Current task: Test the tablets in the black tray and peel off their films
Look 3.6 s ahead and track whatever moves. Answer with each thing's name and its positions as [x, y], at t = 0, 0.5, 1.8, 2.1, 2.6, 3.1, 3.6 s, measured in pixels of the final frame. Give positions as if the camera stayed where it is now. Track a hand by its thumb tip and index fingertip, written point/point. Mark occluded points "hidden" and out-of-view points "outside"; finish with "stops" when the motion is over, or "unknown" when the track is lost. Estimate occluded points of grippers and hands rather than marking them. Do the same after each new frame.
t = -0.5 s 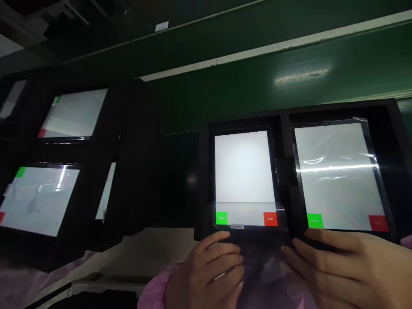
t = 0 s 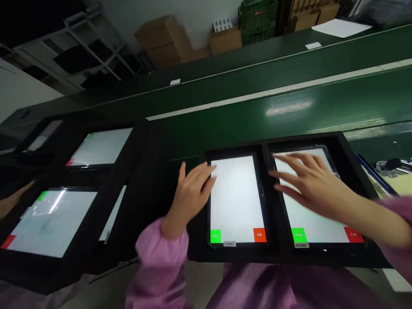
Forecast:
left hand: [210, 178]/[217, 169] [201, 247]/[197, 213] [262, 150]/[254, 151] [260, 149]/[255, 151] [257, 150]/[255, 155] [256, 152]/[255, 155] [262, 147]/[261, 152]
right hand: [275, 184]/[268, 175] [336, 232]/[317, 219] [273, 149]/[276, 149] [275, 149]/[276, 150] [282, 149]/[277, 150] [278, 148]/[276, 150] [279, 146]/[273, 148]

